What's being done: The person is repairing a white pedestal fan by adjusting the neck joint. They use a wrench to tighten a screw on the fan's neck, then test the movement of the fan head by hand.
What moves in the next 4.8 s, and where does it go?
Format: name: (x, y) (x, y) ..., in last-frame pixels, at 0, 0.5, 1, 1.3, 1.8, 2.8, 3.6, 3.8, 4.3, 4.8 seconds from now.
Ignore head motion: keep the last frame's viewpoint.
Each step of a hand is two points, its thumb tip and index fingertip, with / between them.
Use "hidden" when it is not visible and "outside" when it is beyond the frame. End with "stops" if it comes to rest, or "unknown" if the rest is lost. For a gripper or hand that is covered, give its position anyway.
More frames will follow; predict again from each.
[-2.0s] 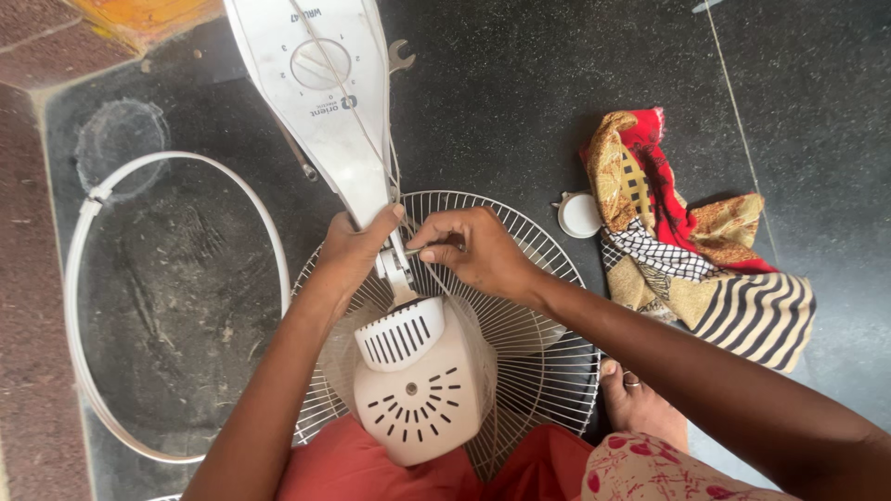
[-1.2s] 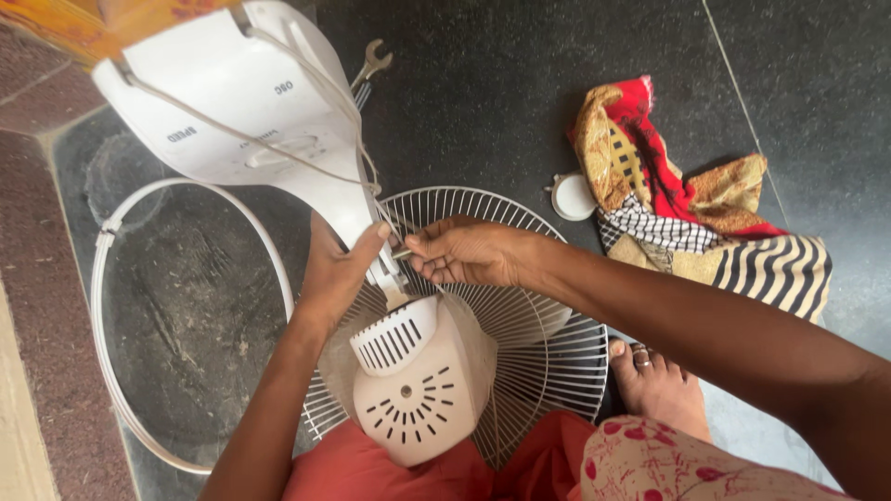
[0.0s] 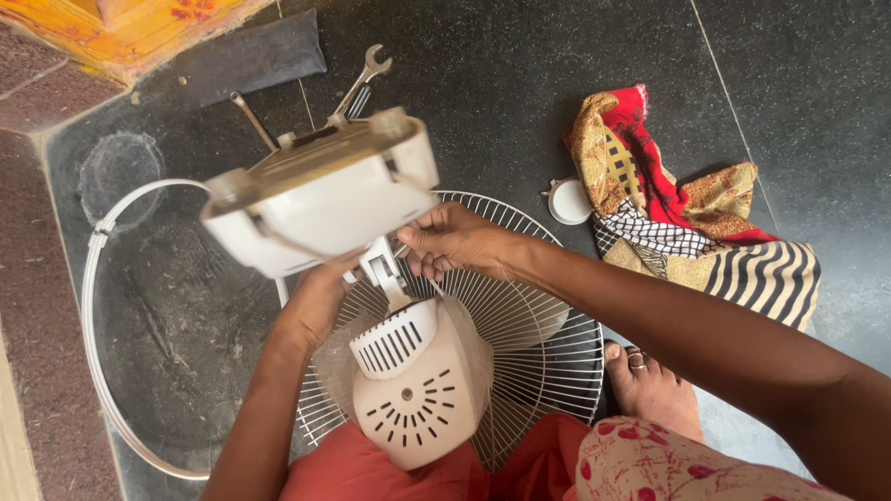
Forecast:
left hand: (366, 241)/(377, 236) (341, 218)/(350, 194) (347, 220)/(347, 198) (324, 219)/(363, 203) (320, 225)/(370, 220) stops
right hand: (401, 236)/(405, 253) (405, 258)/(401, 261) (407, 259)/(402, 256) (405, 265)/(395, 258) (404, 256)/(399, 252) (399, 256)/(391, 248) (400, 253)/(399, 240) (400, 249)/(407, 249) (409, 250)/(402, 241) (409, 255)/(399, 239)

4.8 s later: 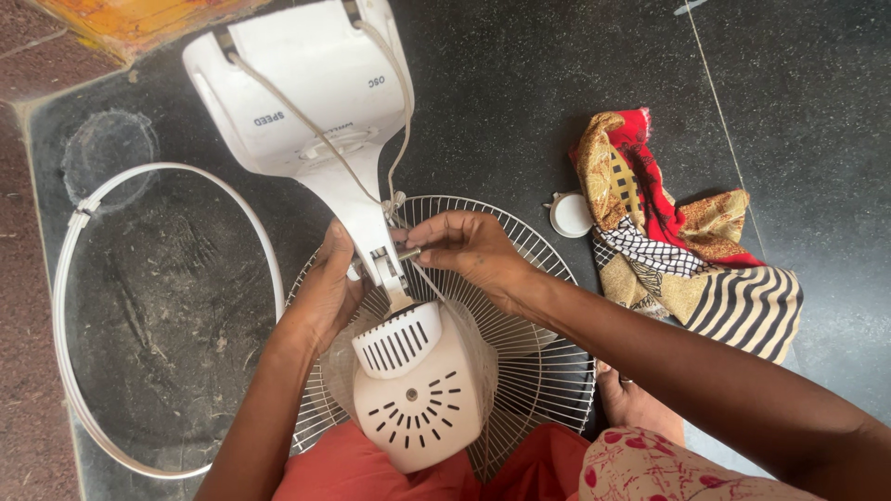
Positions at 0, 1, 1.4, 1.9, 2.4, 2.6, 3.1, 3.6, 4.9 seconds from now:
left hand: (337, 219)/(378, 215) (333, 219)/(375, 212) (333, 215)/(386, 225) (334, 214)/(372, 218) (335, 215)/(369, 214) (341, 215)/(371, 207) (333, 215)/(351, 194) (334, 213)/(364, 204) (338, 212)/(373, 236)
right hand: (420, 260)/(411, 243) (412, 255)/(415, 267) (413, 258)/(413, 269) (411, 257)/(399, 249) (404, 253)/(408, 264) (402, 251)/(404, 264) (404, 252)/(395, 246) (395, 249)/(402, 260) (412, 253)/(415, 258)

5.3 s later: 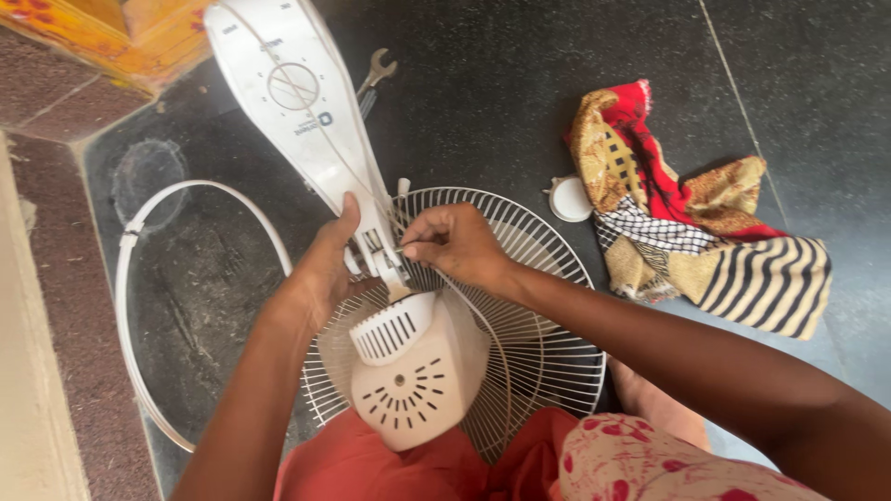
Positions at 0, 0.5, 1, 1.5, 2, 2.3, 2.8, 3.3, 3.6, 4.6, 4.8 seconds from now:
left hand: (348, 197)/(376, 223) (385, 231)/(374, 216) (389, 232)/(353, 205) (393, 232)/(338, 194) (392, 226)/(325, 201) (390, 222)/(331, 198) (385, 227)/(333, 197) (382, 225)/(334, 197) (372, 223)/(339, 206) (376, 229)/(339, 197) (373, 224)/(338, 192)
right hand: (405, 251)/(404, 245) (398, 247)/(401, 248) (399, 241)/(413, 255) (403, 253)/(408, 251) (409, 254)/(413, 250) (410, 242)/(414, 249) (406, 247)/(411, 248) (408, 245)/(408, 246) (413, 242)/(412, 247) (404, 219)/(400, 257) (371, 256)/(388, 261)

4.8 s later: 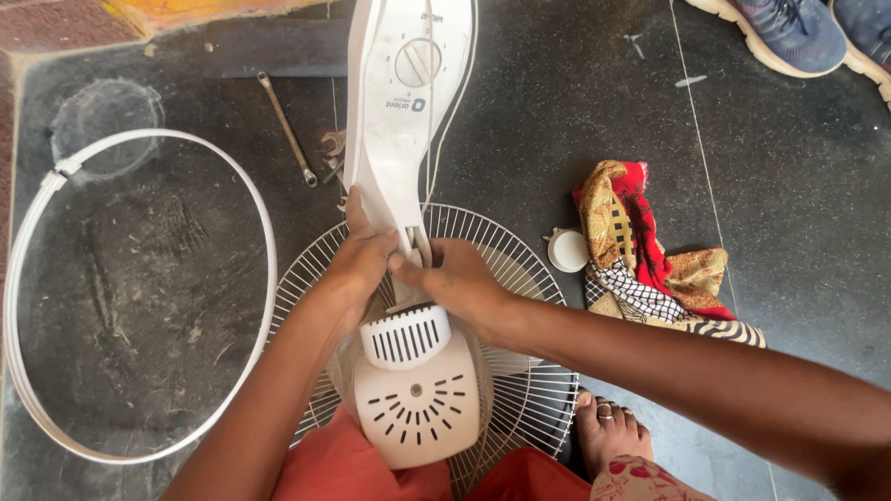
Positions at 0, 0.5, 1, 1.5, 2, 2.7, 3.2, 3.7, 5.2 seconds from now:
white electric fan: (405, 331) (404, 320) (389, 320) (394, 310) (440, 315) (435, 302) (429, 317) (472, 390) (477, 366)
left hand: (392, 231)/(351, 191) (392, 231)/(351, 200) (294, 388)/(251, 392) (273, 403)/(265, 419) (148, 423)/(79, 458) (101, 420)/(123, 350) (126, 434)/(92, 376) unknown
right hand: (392, 262)/(397, 270) (398, 256)/(404, 258) (397, 261)/(402, 254) (405, 263)/(410, 255) (497, 231)/(474, 236) (588, 314)/(541, 274) (578, 333)/(542, 287) (541, 335)/(508, 295) (564, 266)/(511, 257)

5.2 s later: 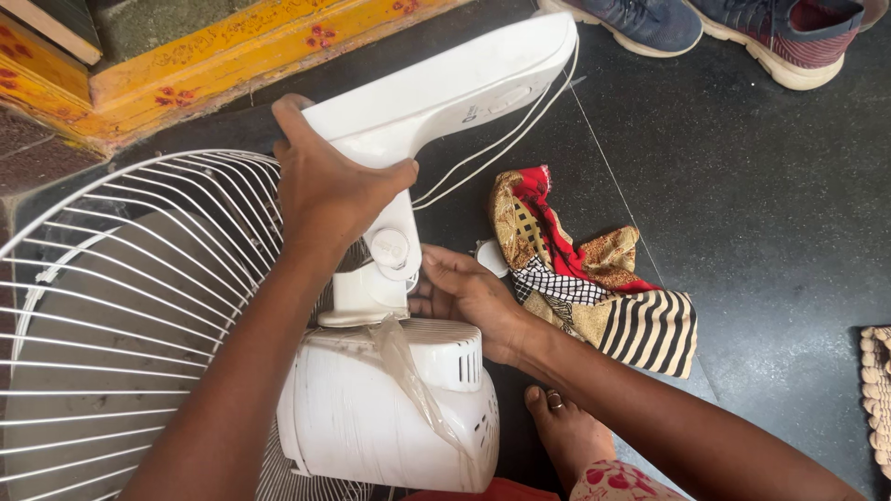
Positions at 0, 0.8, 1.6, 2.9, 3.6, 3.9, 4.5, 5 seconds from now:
white electric fan: (369, 341) (363, 337) (354, 334) (350, 332) stops
left hand: (412, 171)/(302, 101) (410, 164)/(298, 96) (401, 159)/(284, 93) (362, 253)/(341, 218) (375, 287)/(345, 232) stops
right hand: (427, 255)/(392, 258) (418, 254)/(406, 262) (380, 233)/(387, 243) (389, 200)/(406, 230) (394, 187)/(421, 221) (397, 186)/(422, 223) (393, 183)/(421, 219) (383, 180)/(403, 213)

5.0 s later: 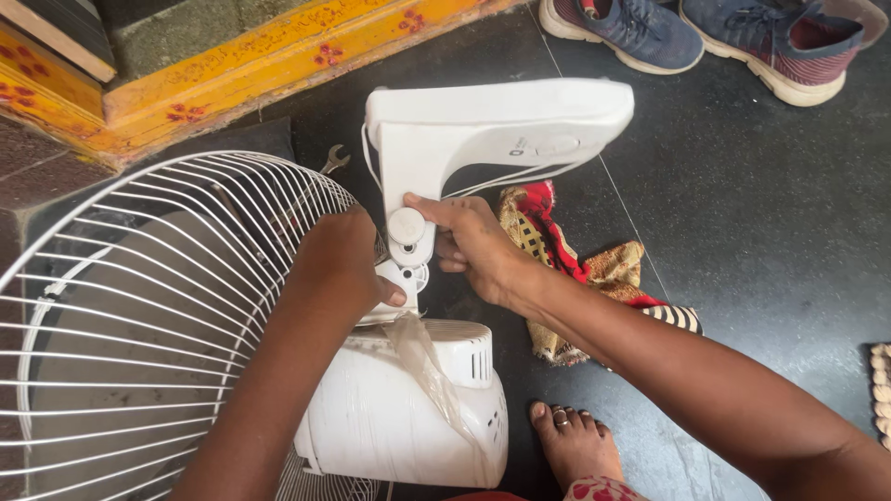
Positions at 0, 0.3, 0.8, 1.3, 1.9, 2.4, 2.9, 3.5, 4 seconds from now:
white electric fan: (376, 341) (379, 337) (384, 346) (392, 354) (394, 349) stops
left hand: (394, 304)/(365, 249) (396, 303)/(365, 244) (404, 308)/(380, 265) (411, 313)/(389, 271) (415, 314)/(391, 271) (412, 306)/(394, 262) (409, 302)/(396, 261) stops
right hand: (409, 197)/(428, 229) (406, 203)/(427, 231) (445, 226)/(473, 256) (440, 214)/(458, 244) (420, 217)/(445, 240) (430, 208)/(450, 231) (457, 227)/(471, 255) (469, 249)/(473, 269) (467, 209)/(478, 245)

